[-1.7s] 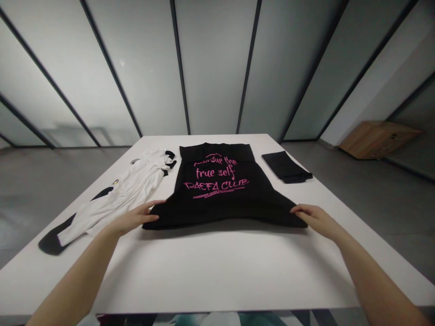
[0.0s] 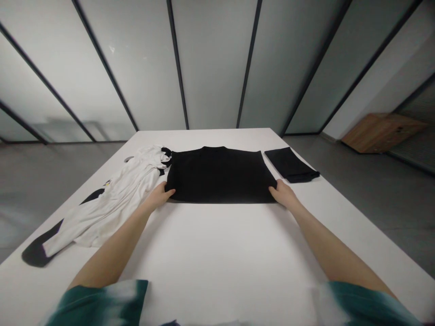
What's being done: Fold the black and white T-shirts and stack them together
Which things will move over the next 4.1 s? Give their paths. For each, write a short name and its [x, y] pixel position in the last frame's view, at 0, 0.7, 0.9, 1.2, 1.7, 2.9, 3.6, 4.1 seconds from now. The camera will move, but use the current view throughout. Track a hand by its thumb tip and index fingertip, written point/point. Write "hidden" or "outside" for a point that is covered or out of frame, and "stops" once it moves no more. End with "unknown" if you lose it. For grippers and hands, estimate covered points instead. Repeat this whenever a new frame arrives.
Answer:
black T-shirt with pink lettering: [219, 176] [219, 192] [219, 191] [218, 191] [219, 193] [217, 183] [220, 184] [221, 186]
left hand: [178, 189]/[172, 187] [171, 175]/[167, 173] [169, 173]/[168, 166] [169, 176]/[171, 174] [168, 180]/[171, 176] [173, 186]/[161, 176] [177, 203]/[179, 198] [203, 165]/[202, 159]
right hand: [269, 187]/[271, 185] [264, 177]/[266, 175] [266, 176]/[263, 171] [271, 174]/[265, 174] [268, 180]/[263, 178] [259, 179]/[264, 173] [275, 181]/[275, 177] [247, 208]/[241, 199]

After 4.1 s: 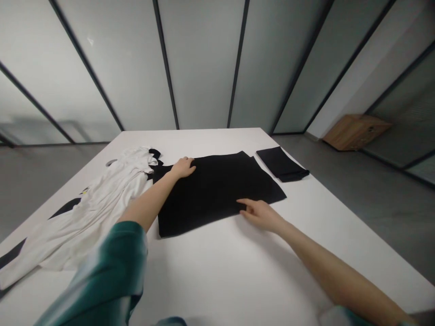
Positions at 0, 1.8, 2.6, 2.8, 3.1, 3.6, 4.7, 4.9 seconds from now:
black T-shirt with pink lettering: [214, 188] [213, 152] [214, 176] [212, 185] [212, 185] [210, 186] stops
right hand: [242, 211]/[236, 202] [264, 175]/[262, 166] [239, 190]/[236, 186] [235, 186]/[232, 189] [238, 184]/[238, 177] [237, 186]/[238, 187] [237, 187]/[235, 189] [236, 185]/[233, 183]

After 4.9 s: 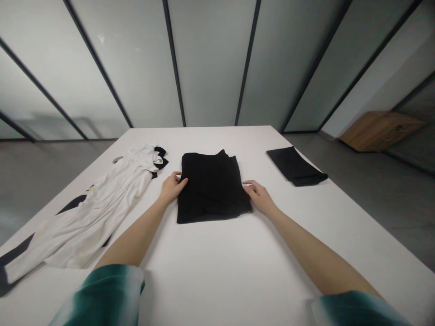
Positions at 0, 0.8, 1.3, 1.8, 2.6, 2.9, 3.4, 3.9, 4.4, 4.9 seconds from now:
black T-shirt with pink lettering: [212, 186] [211, 184] [212, 189] [210, 188] [209, 187] [209, 187] [212, 185] [212, 177] stops
left hand: [186, 180]/[182, 175] [202, 212]/[205, 211] [196, 200]/[199, 195] [190, 188]/[190, 184] [205, 215]/[199, 204] [189, 225]/[203, 204] [179, 201]/[188, 196] [189, 160]/[187, 157] [198, 183]/[196, 174] [178, 171]/[180, 175]
right hand: [243, 187]/[240, 185] [236, 208]/[227, 197] [238, 199]/[234, 195] [240, 192]/[237, 190] [231, 222]/[229, 204] [236, 215]/[227, 204] [247, 195]/[242, 195] [232, 161]/[230, 163] [223, 179]/[222, 172] [239, 168]/[237, 172]

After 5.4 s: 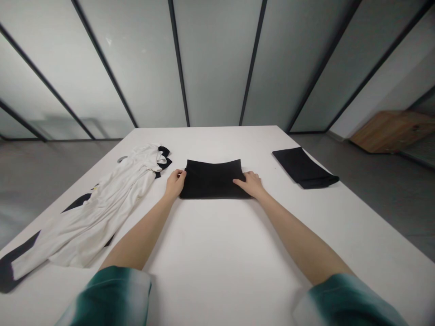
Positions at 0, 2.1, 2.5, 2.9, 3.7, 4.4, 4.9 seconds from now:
black T-shirt with pink lettering: [215, 179] [300, 159] [301, 160] stops
left hand: [184, 172]/[185, 176] [188, 176]/[187, 176] [187, 176]/[187, 177] [188, 176]/[188, 177] [194, 184]/[194, 177] stops
right hand: [233, 180]/[239, 177] [312, 168]/[326, 172] unknown

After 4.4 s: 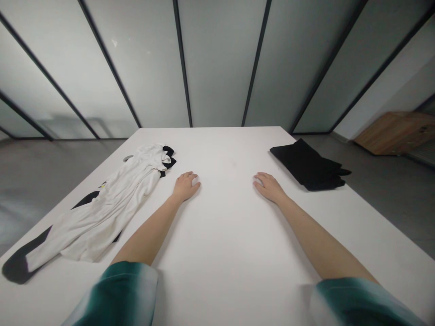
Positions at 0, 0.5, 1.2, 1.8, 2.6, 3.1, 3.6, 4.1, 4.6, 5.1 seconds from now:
white T-shirt: [113, 202] [113, 202] [113, 202] [111, 198] [174, 196] [257, 194] [215, 196] [215, 201] [218, 205] [221, 180]
left hand: [198, 184]/[197, 177] [198, 183]/[197, 177] [198, 183]/[196, 177] [160, 166]/[156, 163] unknown

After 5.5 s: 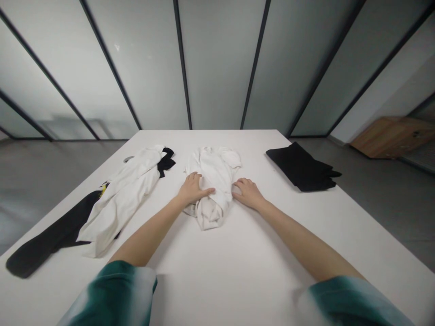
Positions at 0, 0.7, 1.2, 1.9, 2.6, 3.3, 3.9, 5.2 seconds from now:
white T-shirt: [213, 182] [205, 172] [209, 173] [220, 193] [223, 198] [226, 203] [225, 203] [224, 200]
right hand: [233, 192]/[233, 186] [203, 193]/[205, 184] [222, 179]/[223, 183] [280, 160]/[268, 168] [244, 183]/[247, 174] [245, 181]/[244, 174] [269, 157]/[266, 159] [242, 184]/[246, 173]

